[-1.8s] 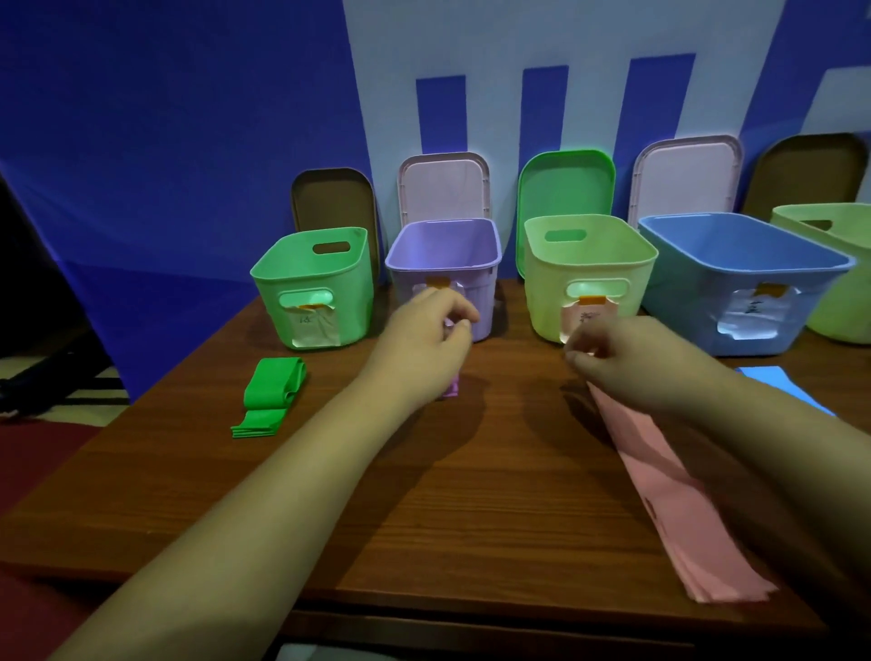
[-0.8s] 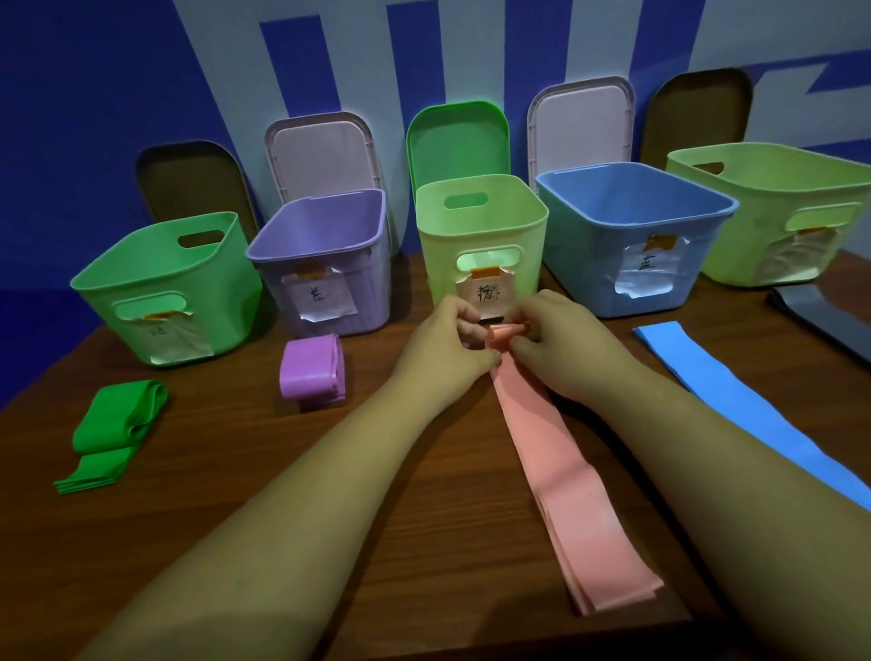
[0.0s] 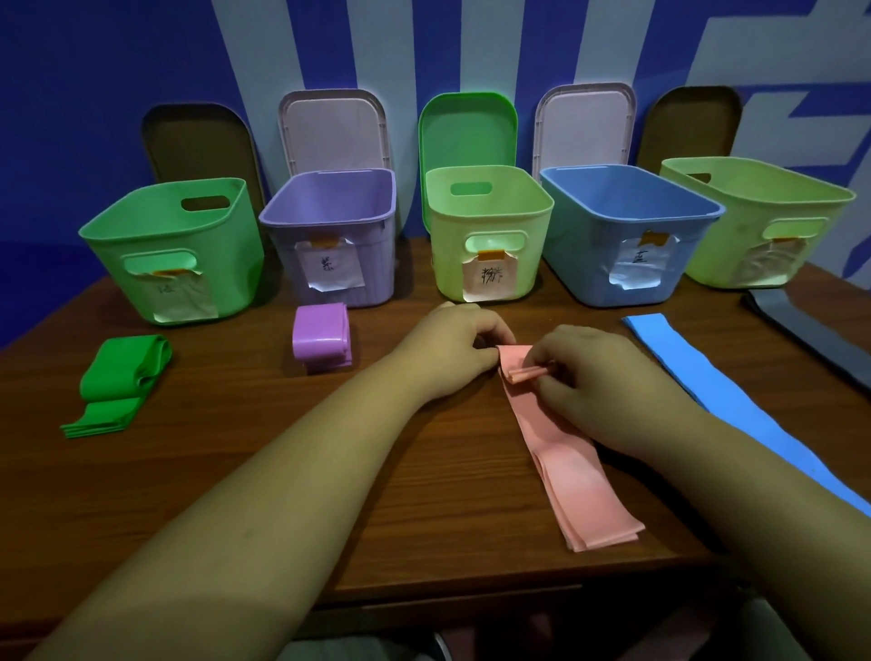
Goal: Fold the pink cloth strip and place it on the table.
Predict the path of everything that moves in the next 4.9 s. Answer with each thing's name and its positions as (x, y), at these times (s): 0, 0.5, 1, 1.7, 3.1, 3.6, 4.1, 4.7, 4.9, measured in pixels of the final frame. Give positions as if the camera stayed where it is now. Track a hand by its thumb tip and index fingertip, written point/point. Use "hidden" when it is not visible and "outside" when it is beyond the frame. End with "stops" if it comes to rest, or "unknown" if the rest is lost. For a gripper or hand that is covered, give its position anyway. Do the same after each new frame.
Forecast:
pink cloth strip: (561, 452) (560, 451) (559, 449) (559, 442) (560, 419) (557, 430) (572, 470) stops
left hand: (502, 353)/(513, 341) (502, 354)/(514, 344) (500, 358)/(508, 355) (546, 406)/(521, 376) (618, 529)/(597, 463) (610, 520)/(614, 504) (572, 535)/(576, 512) (532, 429)/(544, 420) (567, 418)/(564, 416)
right hand: (534, 378)/(520, 365) (541, 397)/(524, 381) (544, 381)/(529, 393) (550, 366)/(552, 347) (564, 371)/(563, 356) (559, 367)/(560, 353) (600, 476)/(590, 448) (594, 532)/(595, 499) (594, 564)/(591, 505)

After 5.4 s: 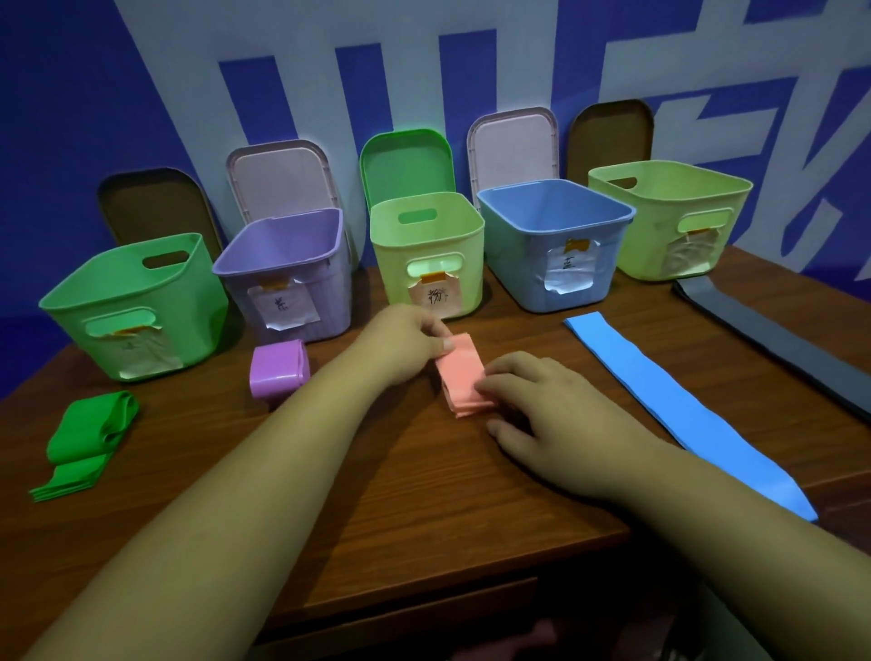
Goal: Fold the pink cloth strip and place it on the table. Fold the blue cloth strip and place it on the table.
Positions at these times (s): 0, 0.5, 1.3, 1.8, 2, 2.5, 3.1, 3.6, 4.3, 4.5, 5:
pink cloth strip: (463, 373) (450, 353) stops
blue cloth strip: (676, 408) (676, 408) (676, 408) (688, 415) (692, 416) (703, 423) (706, 435) (704, 434) (684, 403) (649, 356) (675, 373)
left hand: (451, 342)/(451, 343) (432, 313)/(429, 306) (589, 322)/(569, 317) (590, 322)/(588, 303) (613, 339)/(599, 319) (607, 347)/(617, 341) (623, 363)/(623, 351) (615, 362)/(626, 358) (632, 345)/(610, 327) (632, 335)/(600, 307) (631, 356)/(640, 340)
right hand: (487, 420)/(470, 380) (489, 411)/(477, 385) (624, 314)/(614, 310) (610, 323)/(600, 313) (627, 316)/(615, 310) (661, 347)/(650, 343) (688, 404)/(679, 395) (705, 396)/(684, 411) (633, 340)/(622, 335) (623, 295)/(613, 285) (700, 370)/(679, 356)

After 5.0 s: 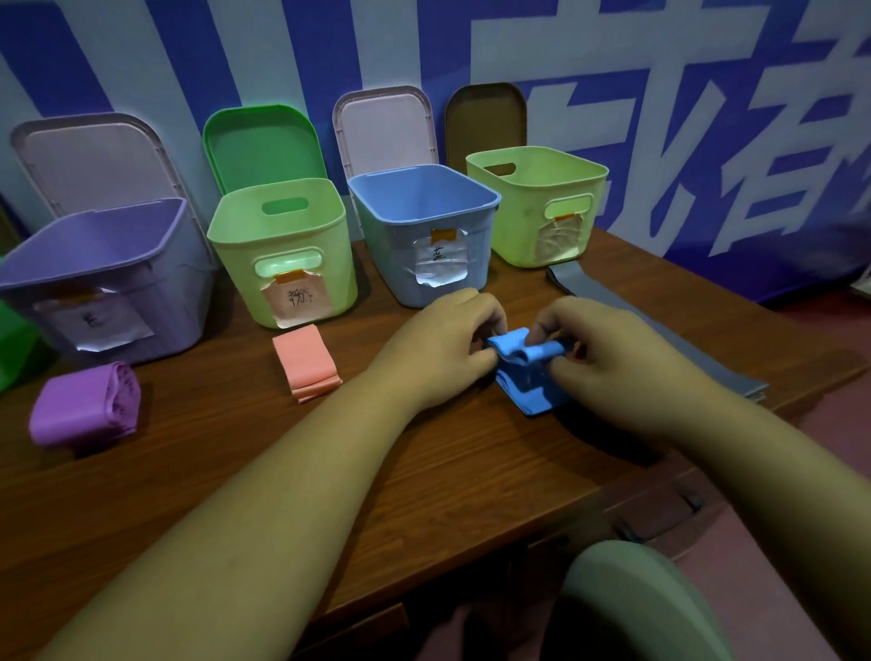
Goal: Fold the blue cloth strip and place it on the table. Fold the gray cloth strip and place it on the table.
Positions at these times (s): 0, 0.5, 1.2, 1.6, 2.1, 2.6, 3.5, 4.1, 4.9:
blue cloth strip: (525, 369) (539, 387) (483, 327) stops
gray cloth strip: (667, 334) (667, 334) (667, 334) (667, 334) (667, 334) (705, 308) (735, 325) (731, 337) (741, 335)
left hand: (497, 350)/(503, 334) (514, 351)/(509, 337) (458, 301)/(454, 300) (512, 286)/(517, 290) (567, 266)/(541, 275) (578, 263)/(579, 248) (619, 293)/(625, 284) (631, 294)/(618, 292) (632, 297)/(619, 273)
right hand: (556, 361)/(534, 349) (581, 433)/(555, 414) (500, 393)/(493, 341) (568, 332)/(556, 319) (607, 278)/(608, 269) (598, 272)/(591, 231) (666, 303)/(633, 288) (701, 337)/(629, 310) (660, 300)/(659, 295)

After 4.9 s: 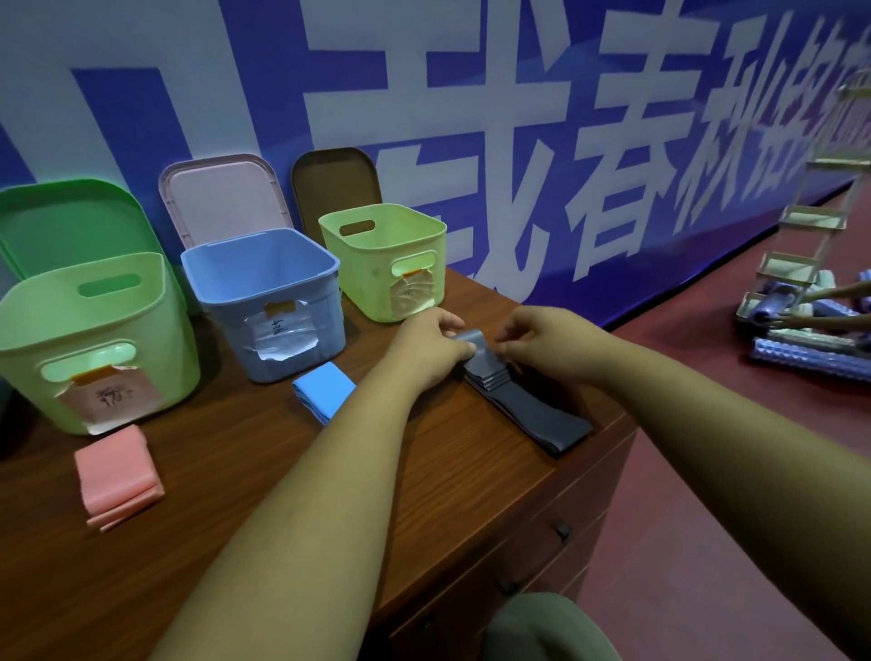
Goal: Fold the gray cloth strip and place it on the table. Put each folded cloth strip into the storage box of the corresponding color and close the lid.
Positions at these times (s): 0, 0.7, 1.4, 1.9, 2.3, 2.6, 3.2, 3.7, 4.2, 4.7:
gray cloth strip: (517, 397) (484, 366) (493, 359) (493, 374) (495, 379) (496, 366) (496, 366) (461, 310) (376, 172) (384, 240)
left hand: (474, 345)/(463, 322) (472, 341)/(431, 305) (474, 355)/(474, 331) (464, 340)/(482, 337) (478, 338)/(479, 341) (476, 334)/(482, 345) (493, 356)/(472, 351) (455, 308)/(436, 315) (376, 200)/(372, 210) (394, 277)/(397, 268)
right hand: (494, 347)/(495, 342) (472, 329)/(445, 310) (513, 357)/(502, 335) (540, 389)/(513, 376) (504, 362)/(505, 356) (509, 364)/(508, 376) (509, 372)/(512, 368) (475, 300)/(477, 325) (384, 159)/(389, 168) (387, 237)/(378, 241)

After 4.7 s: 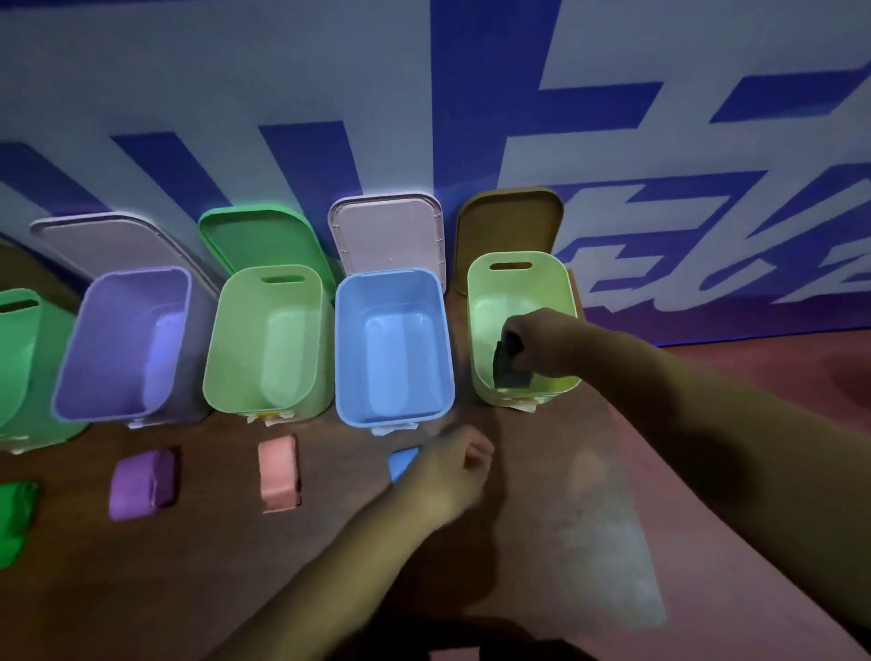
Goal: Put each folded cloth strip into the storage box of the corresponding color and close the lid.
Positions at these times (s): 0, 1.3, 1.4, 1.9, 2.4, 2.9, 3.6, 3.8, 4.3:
pink cloth strip: (279, 473) (279, 473) (279, 473) (279, 473) (285, 474) (277, 476) (219, 404) (222, 371) (287, 388)
blue cloth strip: (404, 465) (423, 449) (405, 425) (389, 375) (399, 394) (354, 409) hidden hidden hidden
left hand: (485, 464)/(491, 456) (423, 464)/(416, 439) (407, 444)/(399, 416) (278, 477)/(279, 452) (274, 460)/(286, 433) (263, 491)/(251, 478) (182, 491)/(182, 474) (113, 495)/(130, 462) (142, 487)/(163, 446)
right hand: (516, 359)/(508, 346) (431, 427)/(427, 407) (424, 429)/(417, 401) (398, 365)/(390, 360) (389, 382)/(385, 371) (337, 366)/(339, 379) (231, 388)/(235, 381) (230, 365)/(246, 360) (284, 371)/(290, 368)

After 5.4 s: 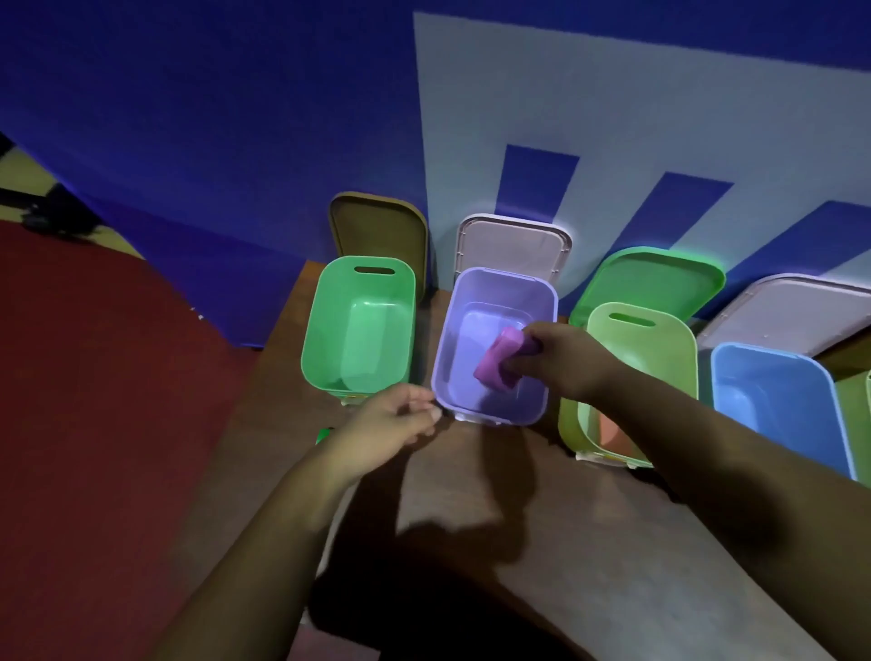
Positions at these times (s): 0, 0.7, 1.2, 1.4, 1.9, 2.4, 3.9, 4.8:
purple cloth strip: (504, 358) (471, 388) (468, 387) stops
green cloth strip: (324, 436) (339, 468) (364, 428) (365, 381) (362, 322) (350, 376) (333, 364) hidden
brown plastic lid: (380, 232) (380, 232) (380, 232) (380, 232) (380, 232) (380, 232) (351, 264) (359, 318)
left hand: (434, 415)/(434, 401) (339, 454)/(334, 429) (351, 437)/(336, 418) (367, 391)/(350, 373) (337, 392)/(333, 377) (327, 396)/(322, 384) (297, 309)/(268, 247) (315, 394)/(325, 371)
right hand: (504, 367)/(523, 362) (475, 383)/(485, 365) (391, 392)/(396, 376) (375, 397)/(379, 371) (387, 324)/(376, 304) (364, 367)/(355, 356) (387, 264)/(372, 254) (376, 394)/(370, 367)

